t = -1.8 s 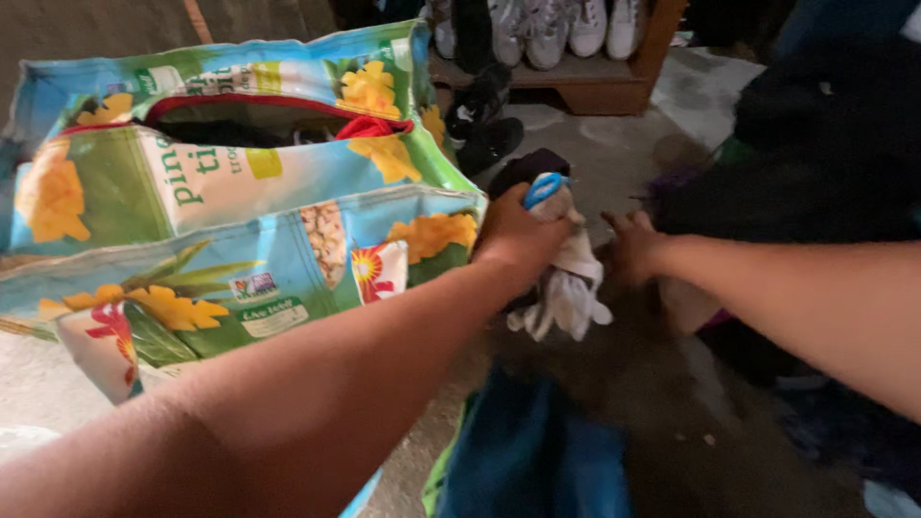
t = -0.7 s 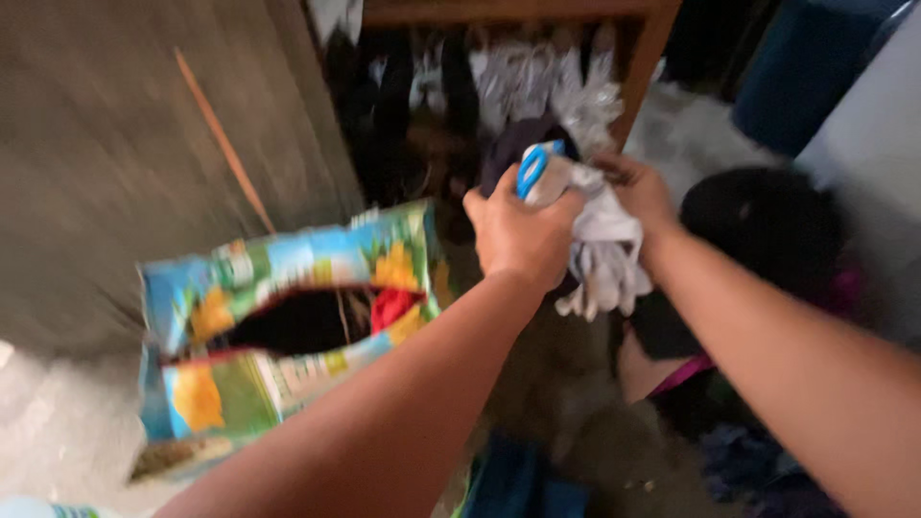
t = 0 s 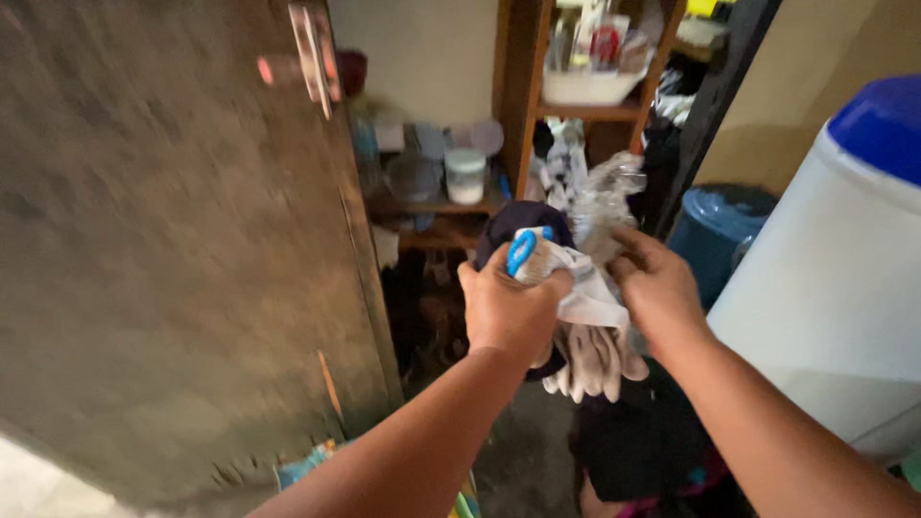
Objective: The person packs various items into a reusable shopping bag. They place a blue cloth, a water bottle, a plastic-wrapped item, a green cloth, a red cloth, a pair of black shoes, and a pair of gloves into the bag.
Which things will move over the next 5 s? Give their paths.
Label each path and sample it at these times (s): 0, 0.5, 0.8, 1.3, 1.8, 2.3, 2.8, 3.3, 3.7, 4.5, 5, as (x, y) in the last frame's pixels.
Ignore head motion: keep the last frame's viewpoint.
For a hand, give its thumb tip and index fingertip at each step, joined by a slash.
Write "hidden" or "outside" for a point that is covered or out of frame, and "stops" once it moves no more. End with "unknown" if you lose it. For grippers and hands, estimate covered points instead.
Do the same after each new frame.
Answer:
white work gloves with blue cuffs bundled with dark cloth: (564, 292) (648, 208) (727, 168) (808, 153) (774, 125) (748, 86) (721, 46) (682, 36) (653, 25) outside (537, 4)
crumpled clear plastic wrapper: (604, 204) (679, 127) (755, 90) (836, 80) (836, 62) (793, 27) (723, 7) (709, 1) outside outside outside
left hand: (566, 272)/(530, 246) (657, 185)/(613, 170) (736, 149)/(689, 138) (813, 124)/(760, 114) (788, 97)/(746, 89) (761, 56)/(718, 57) (733, 23)/(690, 28) (696, 23)/(655, 24) (666, 16)/(634, 11) outside outside
right hand: (616, 262)/(613, 234) (699, 181)/(699, 150) (777, 146)/(772, 119) (864, 121)/(857, 95) (830, 95)/(840, 83) (789, 49)/(800, 41) (730, 35)/(722, 42) (713, 4)/(722, 7) (688, 7)/(700, 1) outside outside

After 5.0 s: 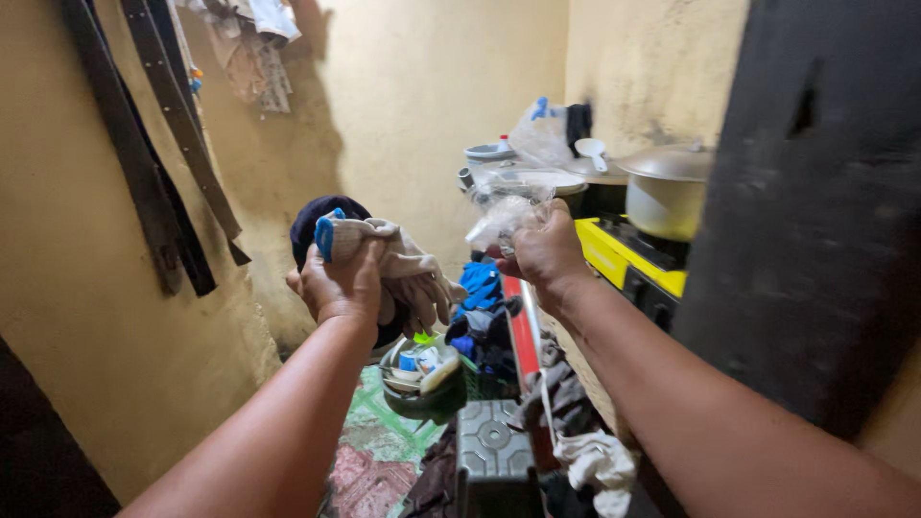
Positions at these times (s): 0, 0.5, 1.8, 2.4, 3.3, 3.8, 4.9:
white work gloves with blue cuffs bundled with dark cloth: (381, 262) (396, 226) (430, 187) (510, 168) (574, 181) (585, 187) (584, 179)
crumpled clear plastic wrapper: (507, 219) (477, 199) (475, 157) (593, 147) (653, 160) hidden hidden
left hand: (383, 235)/(332, 232) (401, 215)/(366, 207) (435, 169)/(425, 165) (519, 151)/(508, 146) (583, 165)/(579, 169) (595, 168)/(597, 169) (581, 154)/(577, 157)
right hand: (514, 226)/(520, 205) (480, 211)/(489, 202) (479, 132)/(479, 152) (584, 137)/(606, 133) (642, 170)/(679, 162) (604, 211)/(602, 214) (615, 171)/(611, 169)

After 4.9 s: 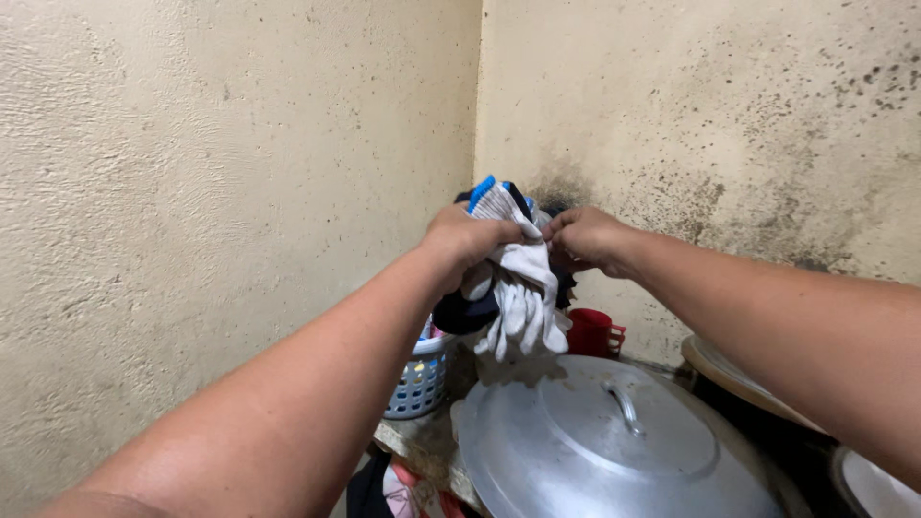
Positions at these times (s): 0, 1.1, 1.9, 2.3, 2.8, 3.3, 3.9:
white work gloves with blue cuffs bundled with dark cloth: (515, 269) (403, 223) (303, 291) (269, 446) outside outside outside
left hand: (526, 234)/(512, 238) (390, 104)/(415, 123) (293, 246)/(282, 203) (259, 395)/(278, 391) outside/(310, 513) outside outside
right hand: (550, 246)/(541, 243) (377, 193)/(338, 189) (280, 297)/(269, 271) (216, 482)/(213, 429) outside outside outside

